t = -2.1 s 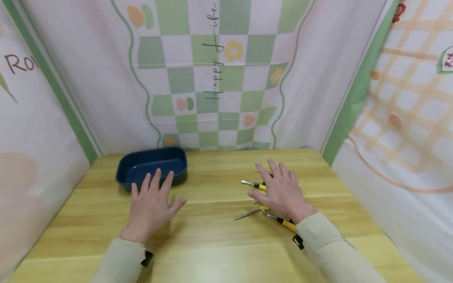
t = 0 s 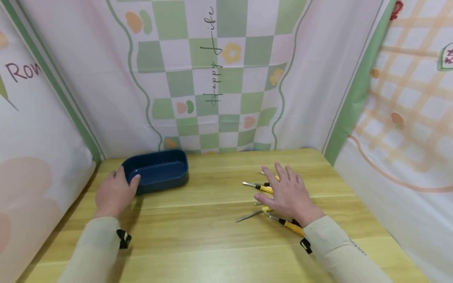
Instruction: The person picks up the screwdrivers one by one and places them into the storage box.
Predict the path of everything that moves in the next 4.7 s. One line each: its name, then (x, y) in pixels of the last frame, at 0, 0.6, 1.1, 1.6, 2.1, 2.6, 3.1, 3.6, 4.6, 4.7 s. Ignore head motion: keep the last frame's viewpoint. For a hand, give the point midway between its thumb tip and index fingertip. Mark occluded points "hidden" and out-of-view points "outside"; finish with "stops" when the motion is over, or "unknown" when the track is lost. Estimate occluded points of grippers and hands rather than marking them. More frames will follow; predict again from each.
dark blue storage box: (154, 171) (154, 170) (154, 172) (155, 172) (159, 173) (161, 173) (166, 175) (170, 178) (178, 183) (179, 184)
left hand: (140, 171) (131, 177) (129, 181) (131, 182) (135, 183) (139, 184) (143, 185) (146, 187) (153, 188) (153, 188)

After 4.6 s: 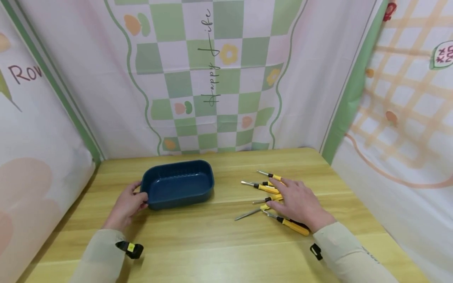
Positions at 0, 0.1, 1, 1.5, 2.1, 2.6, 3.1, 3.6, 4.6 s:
dark blue storage box: (178, 184) (178, 185) (181, 188) (183, 189) (184, 190) (186, 191) (187, 191) (188, 192) (193, 197)
long yellow-handled screwdriver: (258, 210) (258, 210) (258, 210) (258, 210) (258, 209) (258, 208) (258, 207) (255, 199) (249, 191)
left hand: (152, 189) (152, 189) (156, 191) (157, 192) (159, 192) (159, 190) (160, 190) (162, 192) (167, 195)
right hand: (278, 190) (278, 192) (276, 201) (277, 208) (278, 210) (277, 210) (277, 207) (274, 202) (268, 197)

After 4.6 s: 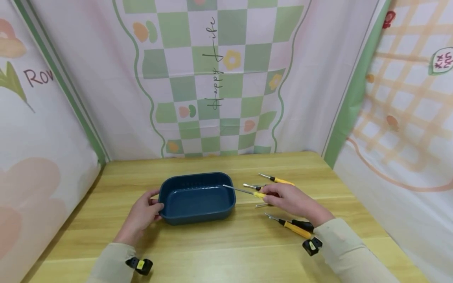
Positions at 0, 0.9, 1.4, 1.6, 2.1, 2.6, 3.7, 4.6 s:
dark blue storage box: (197, 198) (203, 201) (206, 204) (208, 205) (212, 207) (214, 209) (216, 210) (217, 211)
long yellow-handled screwdriver: (251, 193) (243, 190) (238, 189) (235, 188) (232, 190) (225, 192) (215, 198) (216, 200)
left hand: (171, 196) (176, 198) (178, 202) (180, 202) (183, 204) (184, 206) stops
right hand: (271, 198) (263, 195) (258, 194) (256, 193) (252, 192) (244, 194) (234, 198) (234, 200)

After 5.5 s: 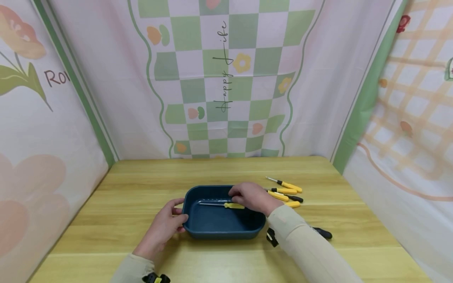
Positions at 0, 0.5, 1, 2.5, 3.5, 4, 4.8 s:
right hand: (240, 198) (240, 196) (239, 193) (267, 185) (287, 194) (296, 200) (303, 213)

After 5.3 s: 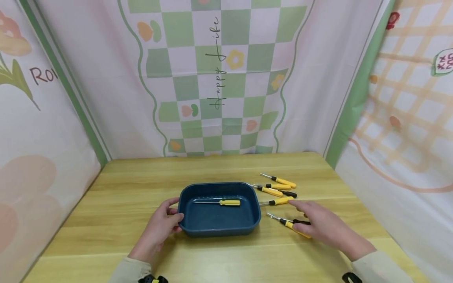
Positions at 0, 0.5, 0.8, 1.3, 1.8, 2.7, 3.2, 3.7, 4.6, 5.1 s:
yellow screwdriver with black collar: (289, 225) (289, 225) (289, 225) (289, 225) (288, 227) (287, 228) (285, 219) (282, 209) (269, 200) (258, 194)
right hand: (299, 214) (299, 219) (298, 223) (299, 228) (298, 232) (300, 230) (298, 221) (293, 211) (281, 201) (270, 196)

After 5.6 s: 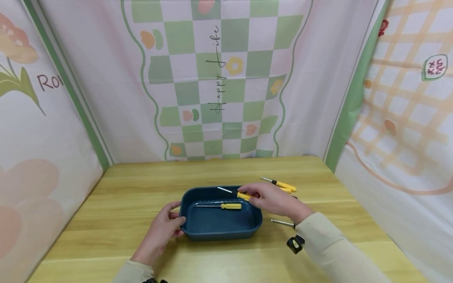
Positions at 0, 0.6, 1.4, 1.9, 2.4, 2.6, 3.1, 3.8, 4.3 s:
yellow screwdriver with black collar: (241, 195) (230, 199) (224, 207) (225, 212) (225, 212) (225, 212) (225, 212) (224, 220) (224, 220)
right hand: (253, 195) (243, 199) (237, 205) (239, 210) (239, 210) (239, 210) (238, 210) stops

